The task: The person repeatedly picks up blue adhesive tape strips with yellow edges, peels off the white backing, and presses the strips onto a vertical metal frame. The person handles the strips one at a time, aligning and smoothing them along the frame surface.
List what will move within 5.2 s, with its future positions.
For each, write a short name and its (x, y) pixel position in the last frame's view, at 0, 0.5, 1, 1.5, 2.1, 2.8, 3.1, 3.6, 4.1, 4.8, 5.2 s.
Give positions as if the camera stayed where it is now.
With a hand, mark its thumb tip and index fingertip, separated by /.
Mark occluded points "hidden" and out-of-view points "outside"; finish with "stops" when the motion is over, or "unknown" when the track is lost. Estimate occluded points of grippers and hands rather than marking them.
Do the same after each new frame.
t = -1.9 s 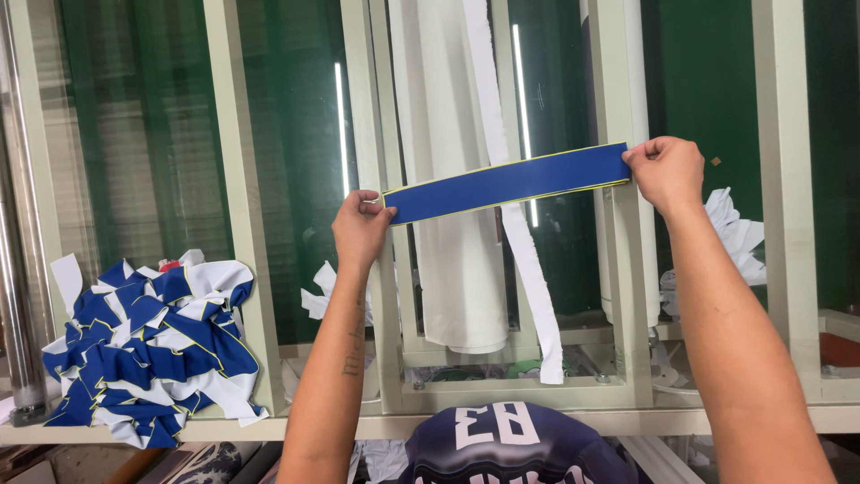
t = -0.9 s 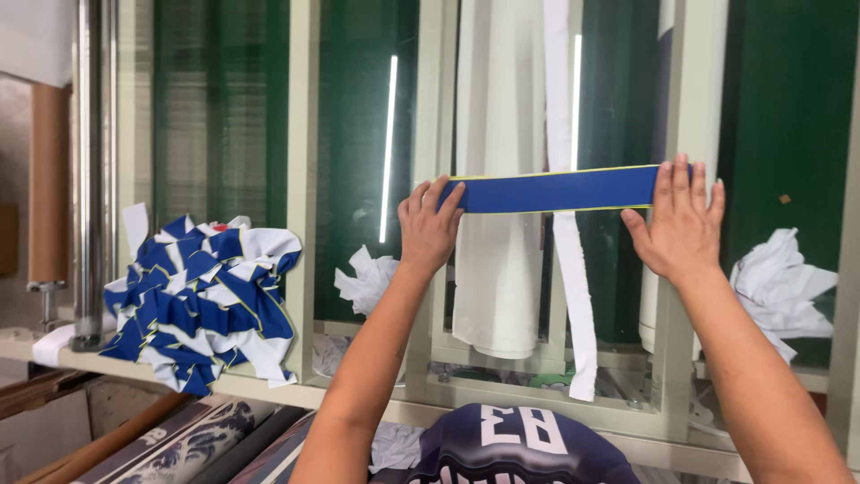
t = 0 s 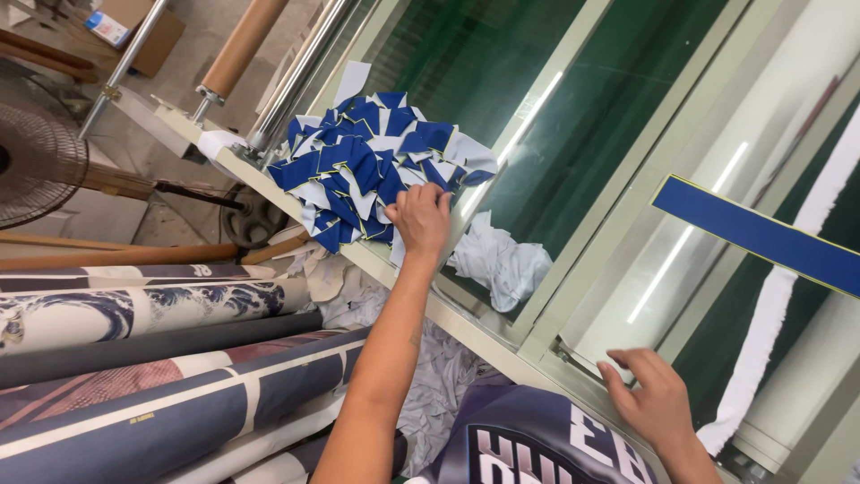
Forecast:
blue strip with yellow edges: (407, 202) (533, 303) (566, 347) (560, 280) (579, 336) (661, 409) (695, 446) (690, 434) (711, 461) (723, 442) (755, 378)
left hand: (449, 200)/(441, 198) (596, 375)/(598, 348) (494, 255)/(485, 237) (483, 191)/(471, 172) (452, 222)/(457, 157) (580, 401)/(579, 395) (571, 412)/(578, 406) (686, 431)/(698, 422) (729, 449)/(738, 439) outside outside
right hand: (604, 365)/(613, 356) (592, 372)/(594, 347) (650, 417)/(664, 401) (618, 360)/(640, 353) (708, 483)/(728, 483) (677, 457)/(684, 445) (608, 393)/(612, 381) (692, 416)/(668, 406) (714, 433)/(688, 428) (656, 415)/(659, 385) (685, 399)/(678, 386)

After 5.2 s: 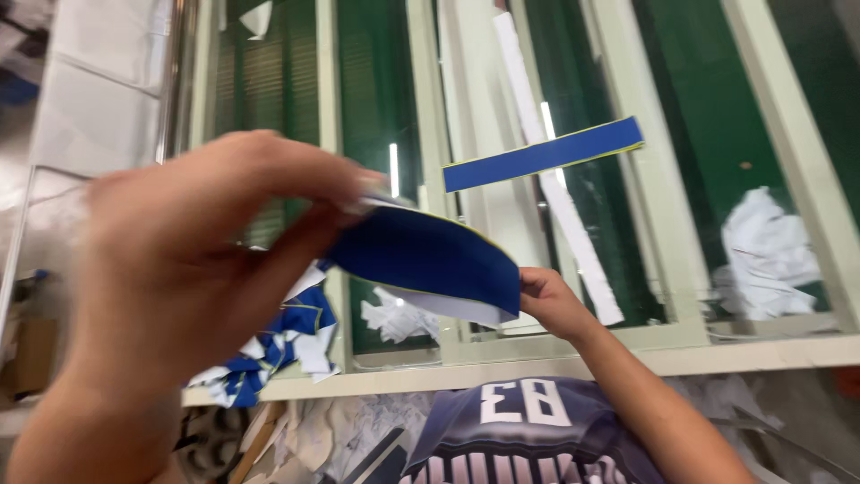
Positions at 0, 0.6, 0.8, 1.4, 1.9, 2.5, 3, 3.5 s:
blue strip with yellow edges: (430, 258) (470, 310) (467, 305) (460, 304) (464, 292) (471, 255) (496, 160) (496, 137)
left hand: (326, 216)/(325, 195) (365, 321)/(359, 312) (377, 323)/(370, 316) (386, 320)/(381, 316) (399, 311)/(392, 311) (398, 290)/(397, 282) (412, 204)/(407, 203) (411, 188)/(407, 189)
right hand: (504, 298)/(497, 293) (560, 305)/(566, 298) (558, 305)/(565, 304) (586, 290)/(593, 286) (607, 278)/(611, 275) (635, 242)/(636, 239) (603, 147)/(607, 144) (604, 137)/(608, 137)

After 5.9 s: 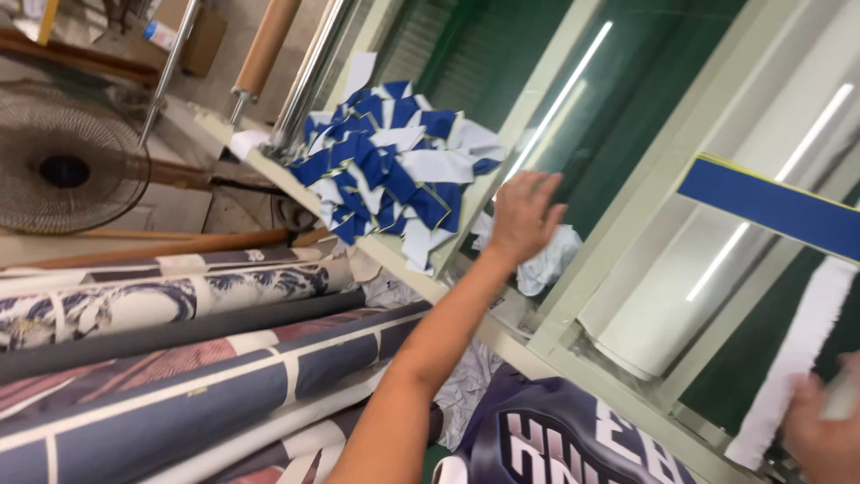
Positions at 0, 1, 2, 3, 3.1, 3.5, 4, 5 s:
blue strip with yellow edges: hidden (534, 271) (561, 288) (686, 396) (680, 395) (655, 372) (649, 360) (646, 359)
left hand: (555, 209)/(550, 177) (612, 397)/(625, 380) (510, 241)/(515, 219) (618, 348)/(607, 318) (615, 372)/(603, 343) (566, 295)/(563, 293) (564, 284)/(549, 266) (558, 280)/(539, 248)
right hand: (745, 394)/(782, 389) (630, 379)/(623, 376) (565, 299)/(568, 297) outside/(772, 478) (767, 482)/(769, 476) (742, 463)/(762, 447) (726, 443)/(746, 450) (738, 441)/(751, 464)

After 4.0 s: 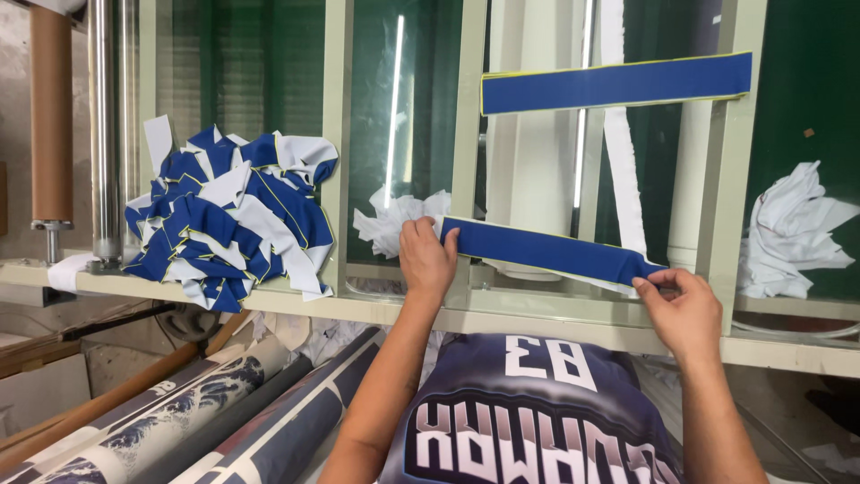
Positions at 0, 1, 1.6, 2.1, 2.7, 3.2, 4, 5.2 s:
blue strip with yellow edges: (551, 253) (553, 255) (547, 256) (548, 257) (559, 239) (612, 93) (612, 91) (617, 74)
left hand: (454, 230)/(433, 222) (450, 230)/(419, 212) (446, 237)/(422, 219) (431, 237)/(414, 220) (430, 218)/(424, 214) (485, 93)/(479, 95) (484, 91)/(476, 92) (338, 206)/(321, 199)
right hand: (639, 283)/(655, 280) (651, 278)/(669, 289) (650, 277)/(669, 266) (667, 279)/(678, 263) (690, 243)/(700, 238) (736, 85)/(744, 79) (736, 80)/(746, 72) (631, 210)/(655, 199)

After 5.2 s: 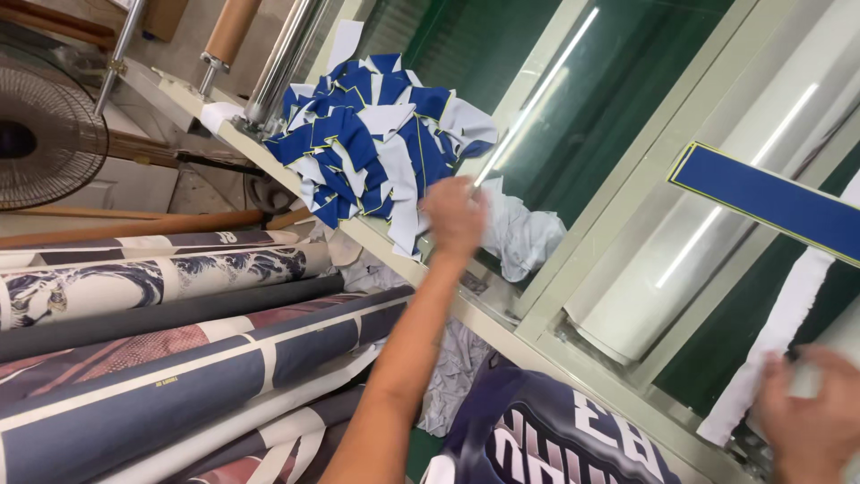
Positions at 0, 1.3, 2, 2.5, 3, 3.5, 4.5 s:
blue strip with yellow edges: hidden (616, 357) (599, 333) (582, 305) (582, 311) (625, 311) outside
left hand: (483, 190)/(472, 176) (572, 366)/(577, 364) (503, 233)/(499, 226) (487, 201)/(482, 197) (487, 204)/(480, 201) (494, 209)/(487, 195) (623, 177)/(615, 178)
right hand: (780, 362)/(816, 368) (675, 471)/(687, 453) (641, 420)/(636, 402) (622, 386)/(627, 370) (622, 373)/(645, 382) (682, 375)/(703, 366) outside

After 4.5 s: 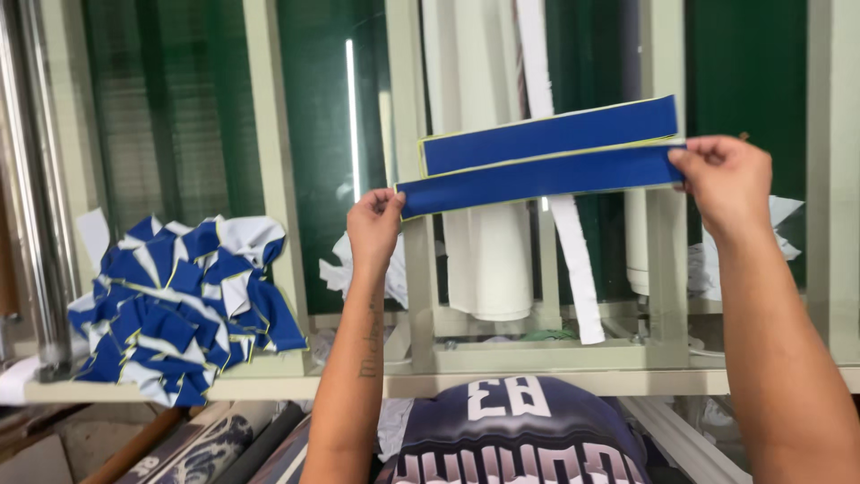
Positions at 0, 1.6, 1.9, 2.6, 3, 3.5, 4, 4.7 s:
blue strip with yellow edges: (540, 177) (530, 126) (541, 150) stops
blue strip with yellow edges: hidden hidden hidden (407, 310) (461, 312) (465, 308) (472, 311) (434, 317)
left hand: (400, 195)/(398, 197) (486, 172)/(452, 124) (334, 248)/(311, 236) (459, 348)/(450, 334) (389, 318)/(375, 295) (325, 305)/(325, 296) (320, 312)/(310, 295) (513, 386)/(486, 336)

